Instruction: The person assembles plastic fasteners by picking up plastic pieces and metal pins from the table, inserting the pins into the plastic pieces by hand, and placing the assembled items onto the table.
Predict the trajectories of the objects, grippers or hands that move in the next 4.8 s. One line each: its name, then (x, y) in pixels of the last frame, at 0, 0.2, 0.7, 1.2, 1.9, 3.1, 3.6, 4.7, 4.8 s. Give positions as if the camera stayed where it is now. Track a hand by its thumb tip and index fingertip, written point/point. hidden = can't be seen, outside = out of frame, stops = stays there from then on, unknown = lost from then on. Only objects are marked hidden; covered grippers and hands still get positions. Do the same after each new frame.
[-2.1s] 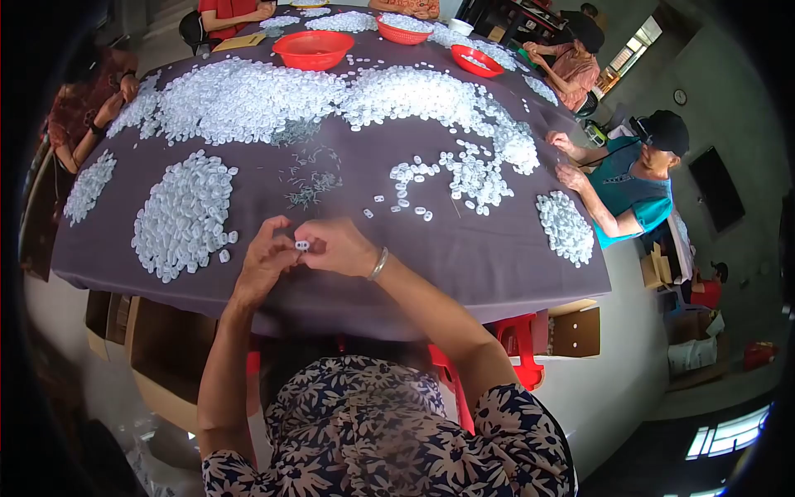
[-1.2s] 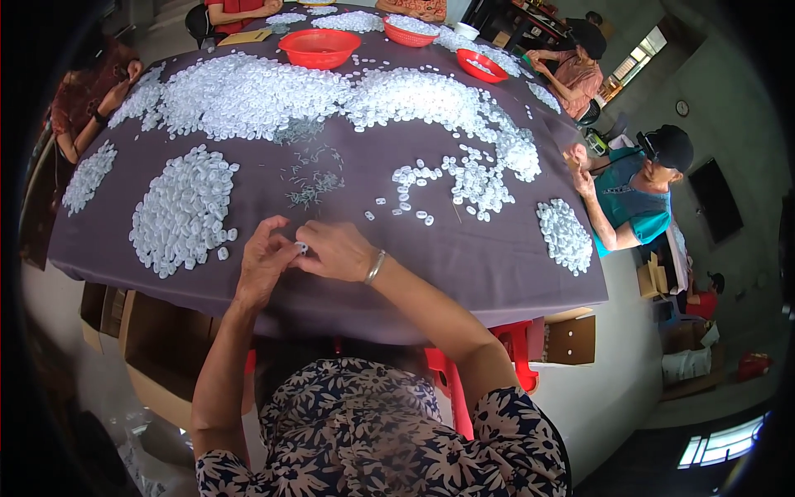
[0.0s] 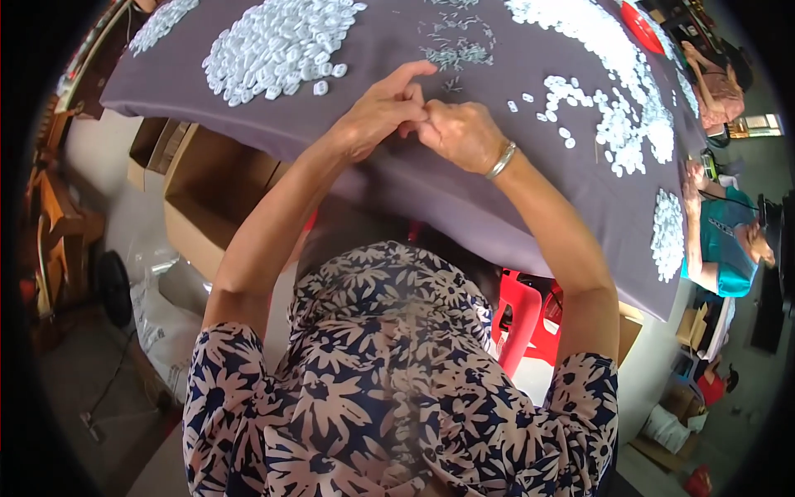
white plastic fastener: (422, 114) (425, 115) (433, 116) (431, 117) hidden (436, 104) (438, 103) (435, 119) (435, 120)
left hand: (424, 112)/(439, 76) (426, 107)/(439, 74) (428, 107)/(432, 72) (428, 110)/(429, 74) (426, 104)/(435, 77) (431, 109)/(413, 67) (431, 108)/(413, 66) (423, 119)/(430, 86) (422, 115)/(431, 87)
right hand: (420, 124)/(433, 120) (417, 127)/(436, 119) (418, 122)/(440, 110) (428, 120)/(439, 114) (424, 114)/(437, 109) (446, 96)/(446, 107) (451, 96)/(448, 107) (425, 129)/(443, 119) (424, 129)/(441, 120)

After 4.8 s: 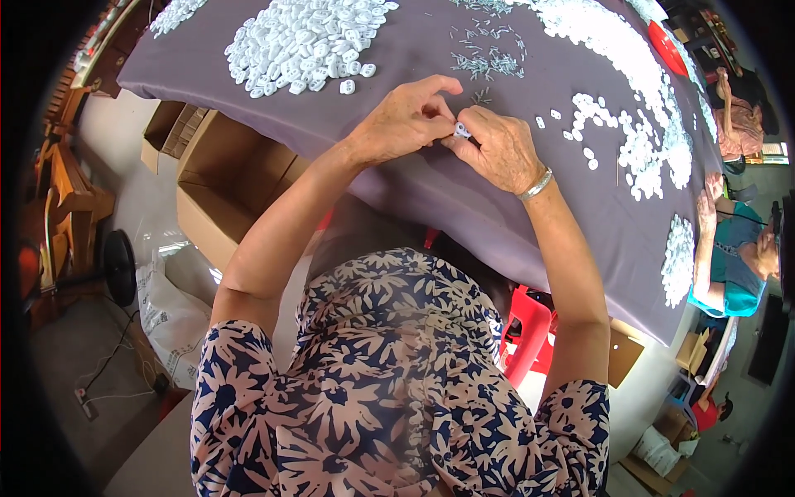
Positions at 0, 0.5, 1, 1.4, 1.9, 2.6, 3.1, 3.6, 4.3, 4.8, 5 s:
white plastic fastener: (462, 130) (467, 128) (469, 126) hidden hidden hidden hidden (477, 99) (365, 42) hidden hidden
left hand: (450, 124)/(460, 96) (471, 110)/(475, 100) (461, 117)/(478, 100) (459, 112)/(475, 93) (487, 94)/(487, 75) (476, 84)/(480, 76) (472, 82)/(475, 72) (477, 100)/(472, 89) (381, 60)/(381, 41) (349, 64)/(356, 58) (345, 68)/(355, 57)
right hand: (450, 139)/(468, 130) (452, 133)/(467, 123) (457, 131)/(472, 129) (453, 128)/(466, 121) (474, 96)/(465, 101) (459, 101)/(450, 100) (462, 99)/(454, 99) (471, 110)/(479, 101) (470, 111)/(490, 117) (536, 114)/(548, 128) (593, 127)/(599, 139)

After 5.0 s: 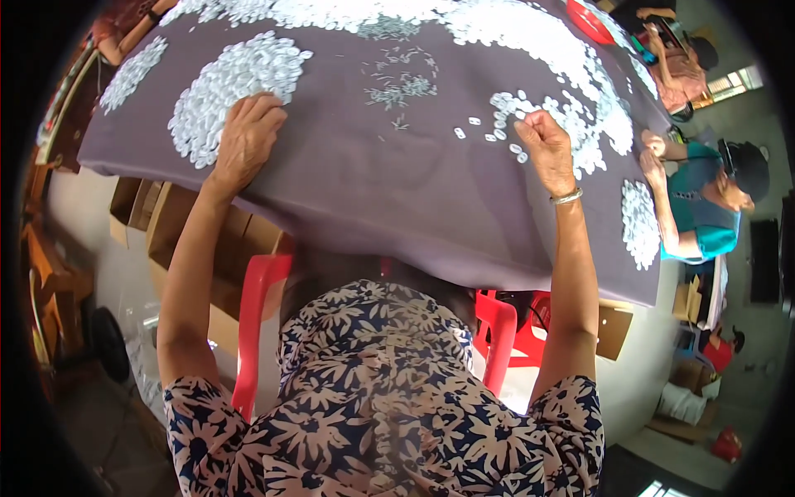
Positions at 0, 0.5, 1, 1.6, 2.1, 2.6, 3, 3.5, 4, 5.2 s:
small white plastic piece: (460, 133) (460, 133) (434, 135) (401, 138) (390, 139) (387, 142) (383, 147) (349, 124) (358, 125) (389, 142)
left hand: (274, 125)/(281, 114) (368, 140)/(373, 119) (381, 140)/(381, 133) (399, 146)/(399, 123) (386, 141)/(391, 133) (382, 143)/(385, 135) (373, 145)/(378, 125) (346, 124)/(333, 102) (352, 126)/(340, 102) (382, 144)/(374, 120)
right hand: (516, 123)/(524, 134) (492, 130)/(492, 128) (465, 129)/(466, 127) (415, 135)/(408, 136) (399, 143)/(394, 139) (395, 140)/(393, 142) (395, 144)/(389, 146) (429, 111)/(428, 111) (388, 133)/(398, 129) (392, 127)/(391, 132)

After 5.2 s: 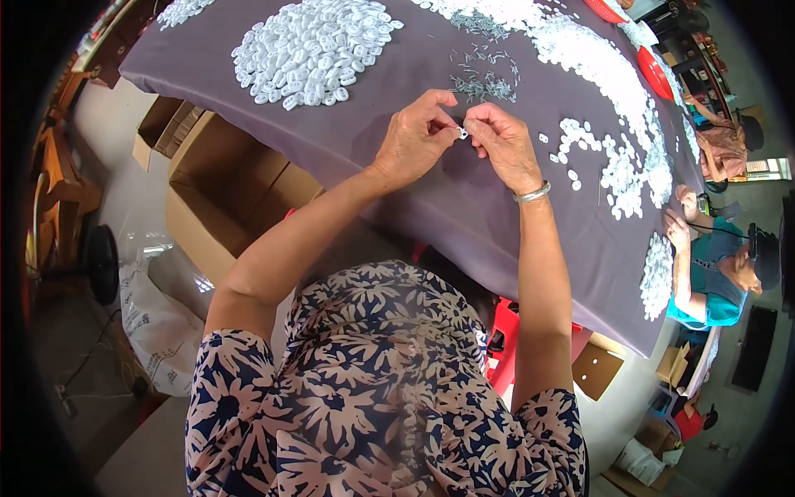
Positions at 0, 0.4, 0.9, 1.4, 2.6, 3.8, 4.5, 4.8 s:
small white plastic piece: (462, 133) (461, 135) (443, 123) (448, 126) (456, 128) (463, 130) stops
white oval plastic piece: (576, 185) (576, 185) (576, 185) (576, 185) (562, 174) (545, 170) (474, 116) (470, 117)
thin metal pin: (465, 127) (462, 127) (445, 118) (451, 119) (460, 121) (467, 122) stops
left hand: (453, 132)/(452, 107) (452, 132)/(451, 117) (440, 122)/(435, 98) (440, 125)/(433, 100) (451, 126)/(445, 107) (455, 127)/(452, 110) (455, 129)/(451, 112) (453, 129)/(451, 116)
right hand: (469, 120)/(465, 124) (466, 122)/(464, 125) (452, 112)/(455, 113) (504, 117)/(503, 116) (560, 175)/(567, 173) (542, 170)/(549, 167) (480, 115)/(475, 110) (477, 117)/(473, 112)

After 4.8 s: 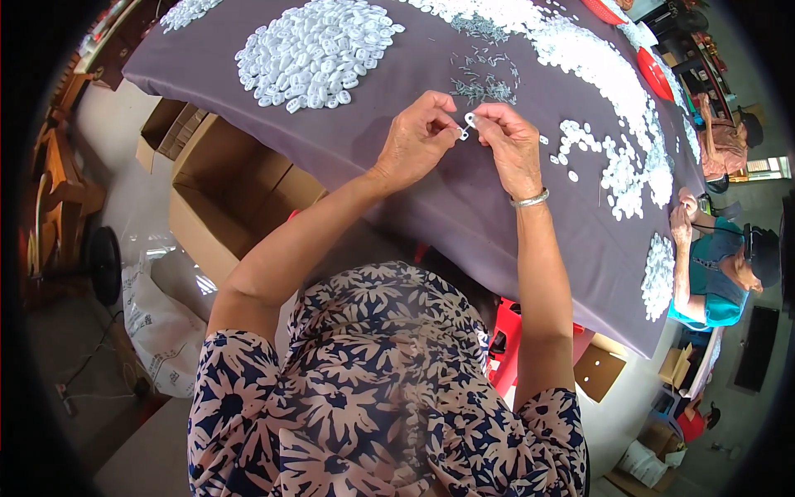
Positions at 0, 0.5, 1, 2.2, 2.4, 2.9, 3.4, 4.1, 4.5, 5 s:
white oval plastic piece: (471, 119) (468, 121) (461, 126) (462, 138) (466, 134) hidden hidden hidden hidden hidden
left hand: (454, 132)/(452, 119) (453, 132)/(453, 120) (453, 130)/(451, 125) (454, 135)/(460, 120) (459, 133)/(464, 119) (457, 148)/(470, 126) (452, 149)/(473, 121) (431, 140)/(452, 106) (428, 139)/(446, 104) (434, 143)/(447, 107)
right hand: (477, 119)/(473, 114) (475, 120)/(471, 116) (467, 125)/(468, 125) (461, 145)/(466, 131) (461, 143)/(468, 127) (454, 157)/(466, 152) (446, 158)/(460, 156) (430, 152)/(446, 155) (426, 154)/(442, 152) (435, 160)/(449, 149)

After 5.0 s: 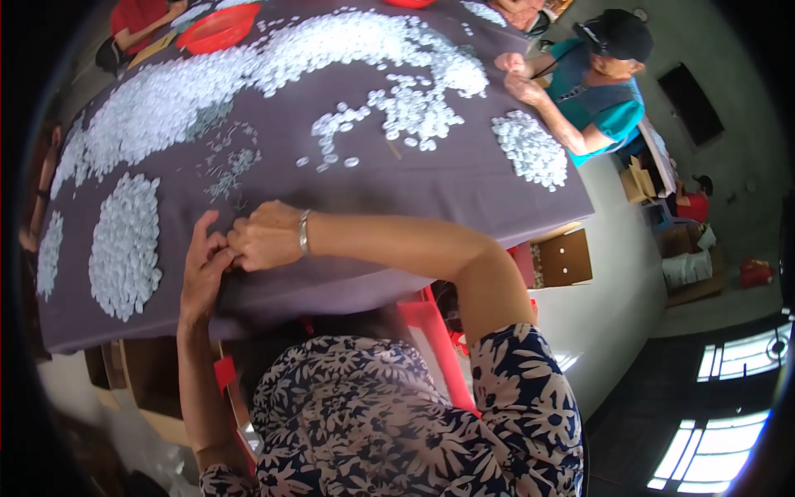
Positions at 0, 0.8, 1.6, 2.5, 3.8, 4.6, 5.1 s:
right hand: (241, 262)/(247, 241) (238, 250)/(247, 236) (243, 227)/(246, 222) (245, 216)/(250, 225) (252, 230)/(255, 229) (239, 249)/(242, 230) (247, 246)/(249, 226)

